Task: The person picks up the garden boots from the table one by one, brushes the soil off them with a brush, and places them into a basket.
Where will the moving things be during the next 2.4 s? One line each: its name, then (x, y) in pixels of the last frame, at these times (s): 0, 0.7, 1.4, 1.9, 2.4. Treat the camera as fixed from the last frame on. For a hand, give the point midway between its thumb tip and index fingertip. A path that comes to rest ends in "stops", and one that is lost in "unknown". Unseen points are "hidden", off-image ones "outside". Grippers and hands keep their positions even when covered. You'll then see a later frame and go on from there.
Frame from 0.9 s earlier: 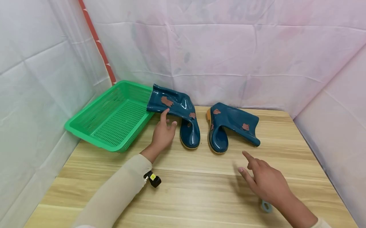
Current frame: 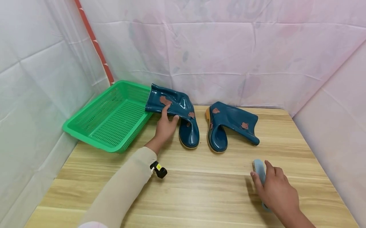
teal rubber garden boot: (178, 109) (178, 108) (177, 109) (179, 109) (188, 117)
left hand: (176, 109) (178, 107) (177, 106) (177, 106) (183, 113)
right hand: (266, 170) (267, 174) (267, 178) (266, 179) (267, 175)

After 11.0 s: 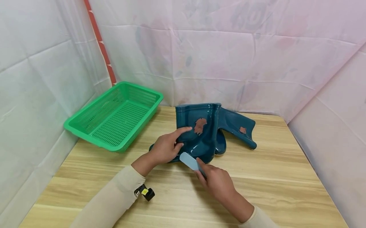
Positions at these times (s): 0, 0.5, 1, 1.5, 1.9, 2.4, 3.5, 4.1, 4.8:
light blue scrub brush: (196, 166) (195, 164) (197, 167) (198, 163) (199, 165) (202, 160) (198, 165) (195, 164) (195, 165)
right hand: (199, 167) (199, 165) (201, 168) (202, 165) (204, 167) (206, 162) (203, 167) (199, 165) (199, 167)

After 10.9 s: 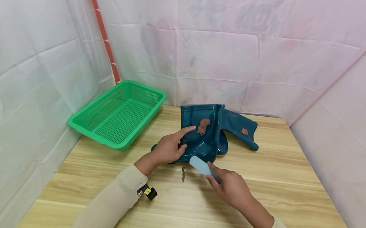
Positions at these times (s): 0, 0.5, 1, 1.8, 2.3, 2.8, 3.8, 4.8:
light blue scrub brush: (206, 170) (215, 164) (219, 150) (213, 151) (211, 146) (214, 152) (216, 144) (215, 141)
right hand: (210, 171) (220, 166) (225, 153) (220, 153) (217, 148) (220, 153) (223, 148) (222, 145)

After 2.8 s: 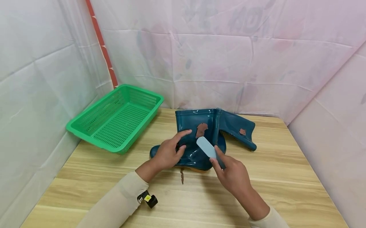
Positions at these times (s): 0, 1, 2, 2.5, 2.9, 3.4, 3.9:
light blue scrub brush: (211, 153) (213, 145) (212, 142) (210, 150) (212, 142) (210, 150) (211, 143)
right hand: (217, 154) (220, 148) (219, 145) (216, 152) (219, 145) (217, 153) (218, 145)

